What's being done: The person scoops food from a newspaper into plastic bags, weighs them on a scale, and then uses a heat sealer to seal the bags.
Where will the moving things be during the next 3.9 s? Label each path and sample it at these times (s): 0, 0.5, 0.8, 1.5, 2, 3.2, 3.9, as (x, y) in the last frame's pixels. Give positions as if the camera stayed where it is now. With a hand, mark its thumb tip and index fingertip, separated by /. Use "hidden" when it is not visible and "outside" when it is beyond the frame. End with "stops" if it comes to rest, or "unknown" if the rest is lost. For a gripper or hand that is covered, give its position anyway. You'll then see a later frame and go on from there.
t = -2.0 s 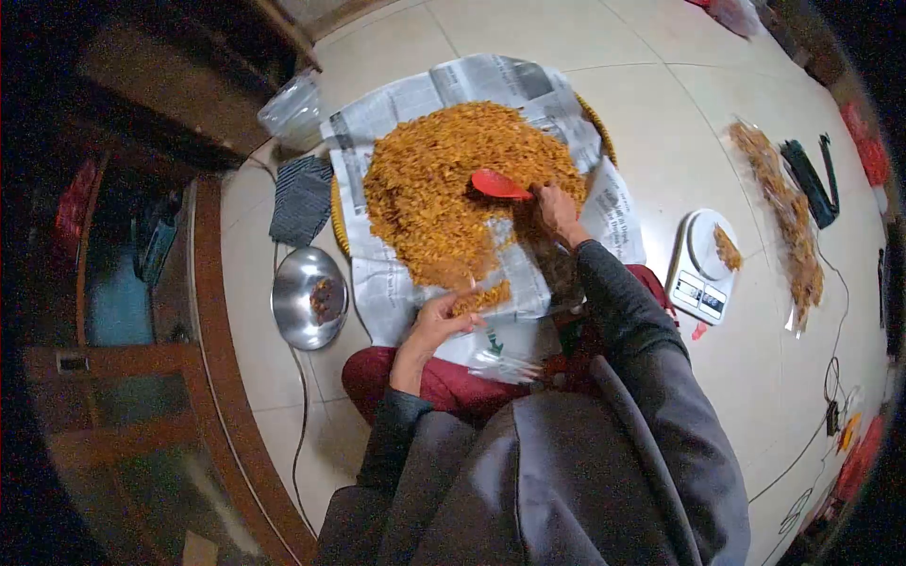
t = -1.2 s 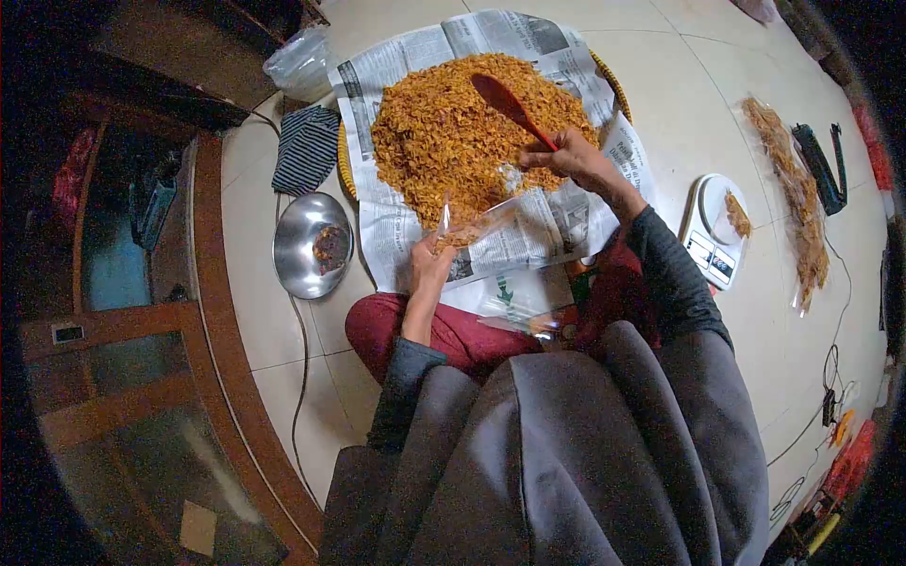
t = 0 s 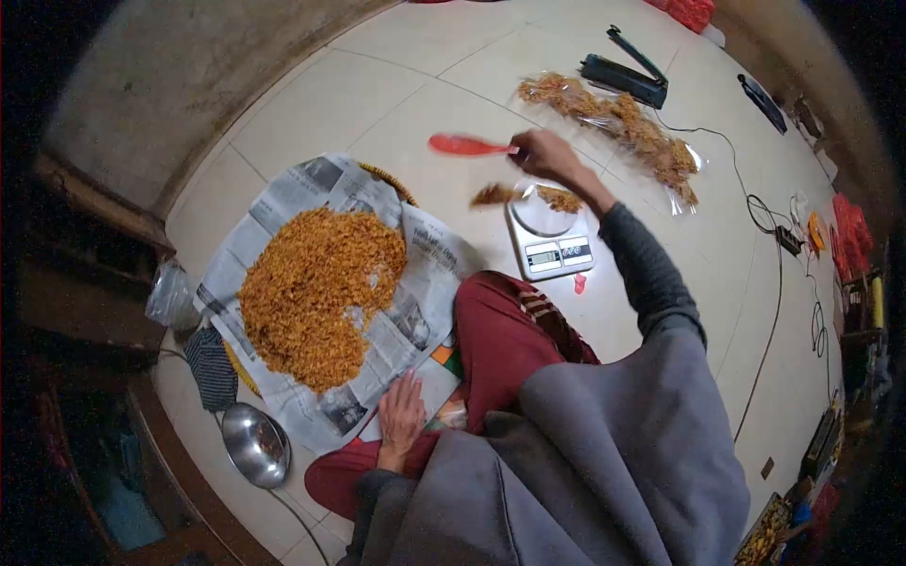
red plastic spoon: (467, 146) (404, 245) (351, 390) (349, 358) (347, 320) (312, 333) (541, 256)
small clear plastic bag: hidden hidden (366, 402) (361, 441) (321, 417) (316, 367) (490, 197)
left hand: (419, 404)/(415, 380) (385, 387)/(379, 375) (368, 400)/(369, 395) (332, 429)/(335, 425) (293, 422)/(294, 419) (284, 366)/(288, 355) (476, 199)/(476, 197)
right hand: (517, 157)/(518, 154) (445, 257)/(436, 245) (382, 396)/(381, 385) (388, 349)/(390, 339) (358, 320)/(361, 312) (342, 352)/(343, 338) (577, 250)/(569, 232)

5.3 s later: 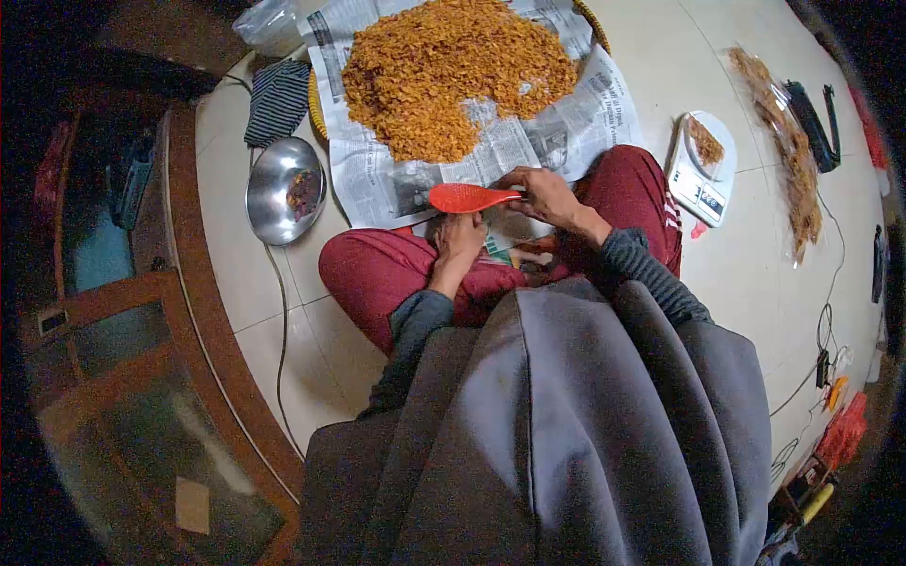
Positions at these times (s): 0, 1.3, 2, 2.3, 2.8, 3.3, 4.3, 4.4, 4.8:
red plastic spoon: (470, 198) (531, 126) (516, 81) (498, 63) (468, 41) (551, 74) (827, 194) (841, 190) (711, 109)
small clear plastic bag: (705, 143) (705, 143) (705, 143) (705, 143) (705, 143) (705, 143) (817, 211) (824, 220) hidden
small clear plastic bag: (488, 226) (450, 231) (427, 150) (452, 114) (449, 102) (503, 105) (708, 140) stops
left hand: (486, 223)/(472, 217) (426, 203)/(430, 202) (400, 116)/(402, 118) (427, 91)/(425, 104) (408, 71)/(415, 85) (536, 68)/(526, 67) (659, 124)/(671, 112) (608, 117)/(612, 108) (483, 231)/(460, 206)
right hand: (507, 207)/(502, 187) (552, 138)/(557, 131) (542, 88)/(543, 82) (530, 58)/(523, 51) (508, 72)/(508, 48) (558, 116)/(558, 103) (831, 231)/(836, 221) (844, 228)/(853, 218) (726, 152)/(728, 136)

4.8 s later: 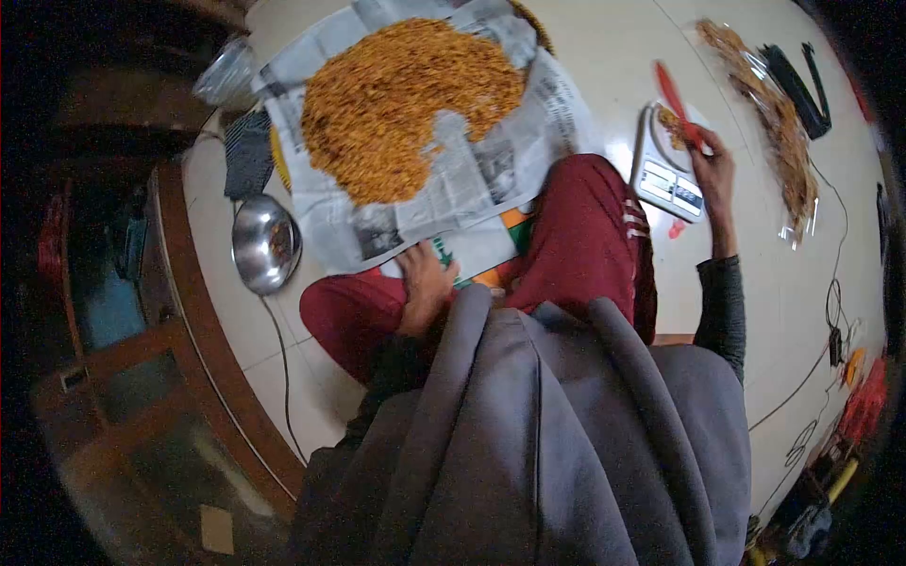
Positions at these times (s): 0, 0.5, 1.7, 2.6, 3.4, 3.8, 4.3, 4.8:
red plastic spoon: (671, 96) (431, 225) (433, 112) (461, 118) (461, 118) (461, 118) (461, 118) (433, 112)
small clear plastic bag: hidden (436, 255) (334, 227) (369, 239) hidden hidden (362, 248) (355, 235)
left hand: (446, 262)/(421, 241) (434, 265)/(437, 265) (320, 235)/(324, 221) (356, 245)/(363, 237) (381, 219)/(380, 213) (373, 233)/(377, 230) (355, 243)/(358, 238) (338, 246)/(346, 243)
right hand: (690, 144)/(691, 125) (454, 250)/(453, 238) (433, 114)/(434, 113) (424, 132)/(418, 140) (578, 96)/(575, 113) (610, 98)/(607, 77) (285, 191)/(274, 163) (456, 121)/(449, 110)

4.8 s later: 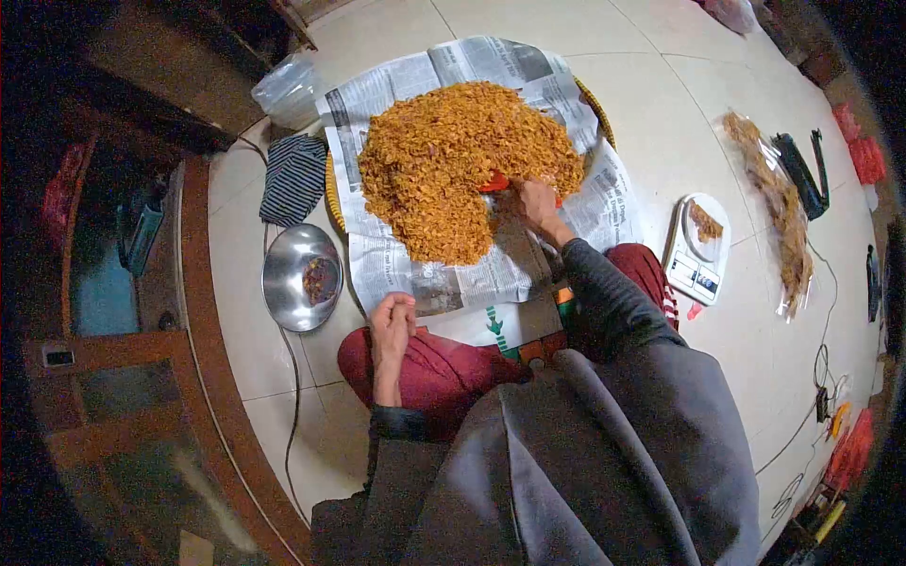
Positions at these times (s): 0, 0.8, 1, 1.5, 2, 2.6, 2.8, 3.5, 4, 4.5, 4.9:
red plastic spoon: (500, 183) (496, 176) (486, 156) (535, 191) (673, 266) (800, 218) (813, 192) (666, 248) (760, 209) (773, 191) (627, 158)
small clear plastic bag: (705, 222) (705, 222) (705, 222) (705, 222) (705, 222) (796, 254) hidden hidden hidden hidden hidden
small clear plastic bag: (429, 294) (466, 209) (470, 226) (529, 230) (683, 191) (718, 220) (718, 220) (718, 220) (750, 261) hidden hidden
left hand: (403, 301)/(411, 299) (440, 186)/(442, 204) (435, 190)/(440, 200) (519, 199)/(511, 189) (662, 175)/(657, 171) (685, 263)/(690, 246) (675, 282)/(678, 270) (672, 276)/(673, 269) (672, 279)/(673, 272) (670, 275)/(670, 268) (488, 233)/(480, 212)
right hand: (520, 196)/(515, 183) (540, 184)/(522, 168) (526, 196)/(526, 167) (543, 241)/(544, 226) (703, 277)/(701, 252) (807, 256)/(811, 242) (820, 226)/(830, 214) (697, 269)/(697, 242) (774, 248)/(775, 236) (785, 221)/(792, 214) (649, 181)/(649, 172)

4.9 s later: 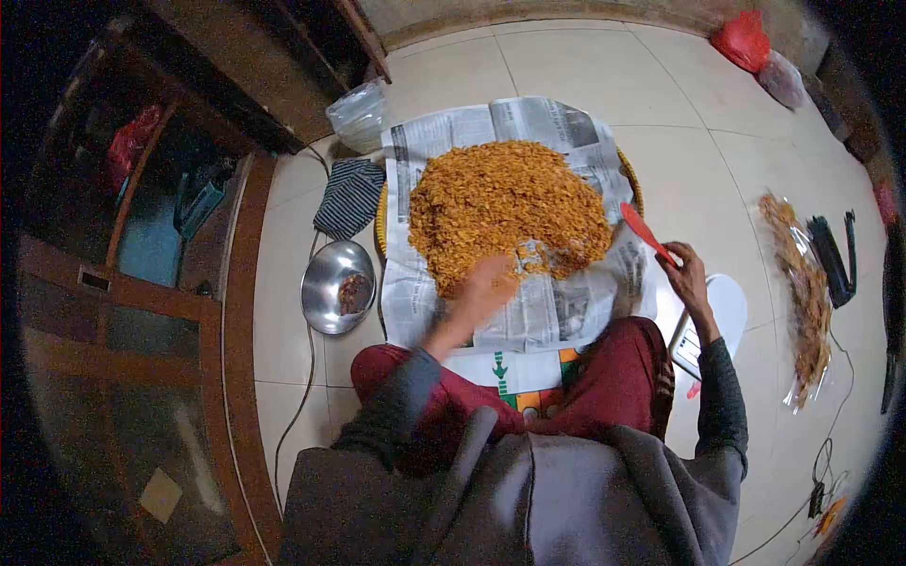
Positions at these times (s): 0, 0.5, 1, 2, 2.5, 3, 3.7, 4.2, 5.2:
red plastic spoon: (646, 232) (593, 119) (601, 109) (677, 192) (574, 110) (460, 225) (524, 219) (521, 230) (519, 229)
newspaper sheet: (512, 226) (510, 234) (511, 233) (512, 260) (517, 262) (504, 266) (510, 264) stops
pile of orange fried food: (503, 209) (503, 224) (504, 221) (497, 295) stops
left hand: (506, 283)/(503, 263) (389, 152)/(390, 158) (404, 134)/(403, 137) (369, 263)/(369, 257) (392, 289)/(400, 283) (409, 261)/(420, 250) (490, 256)/(477, 224) (492, 273)/(485, 241) (478, 276)/(474, 245)
right hand: (663, 256)/(666, 247) (596, 136)/(609, 140) (598, 131)/(606, 133) (653, 230)/(650, 227) (614, 158)/(604, 134) (495, 242)/(484, 212) (533, 255)/(544, 225) (543, 277)/(552, 248) (679, 480)/(690, 472)

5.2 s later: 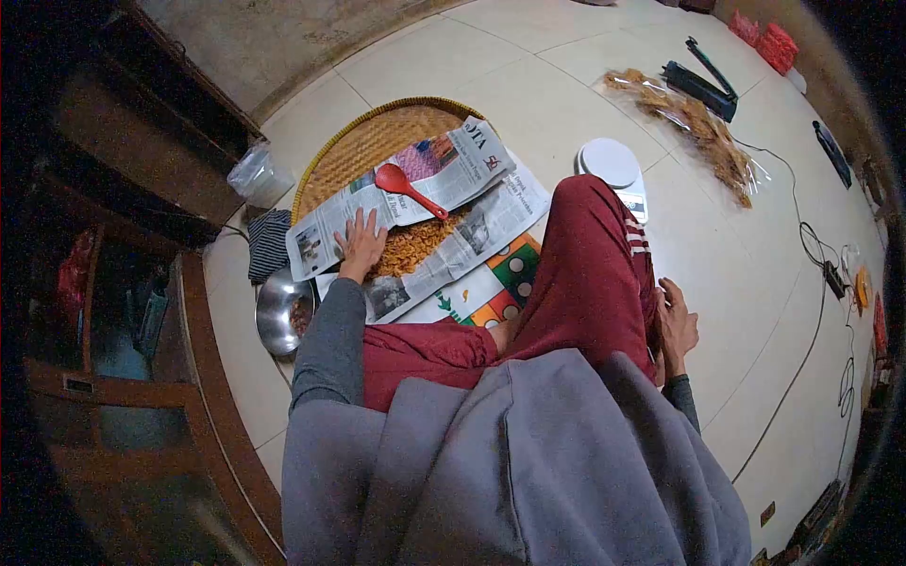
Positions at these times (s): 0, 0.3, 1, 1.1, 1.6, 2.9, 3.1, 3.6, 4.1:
striped cloth: (269, 243) (269, 243) (269, 243) (269, 243) (269, 243) (271, 245) (272, 241) (316, 179) (370, 204)
left hand: (385, 233)/(372, 213) (390, 241)/(377, 217) (379, 223)/(376, 214) (380, 221)/(376, 211) (377, 233)/(376, 231) (388, 256)/(391, 249) (387, 256)/(389, 249) (388, 238)/(387, 230) (370, 254)/(370, 252)
right hand: (662, 293)/(668, 284) (659, 293)/(664, 287) (432, 112)/(454, 112) (436, 120)/(450, 119) (479, 148)/(488, 147) (272, 274)/(256, 258) (269, 263)/(258, 253) (326, 164)/(307, 160) (488, 176)/(466, 158)

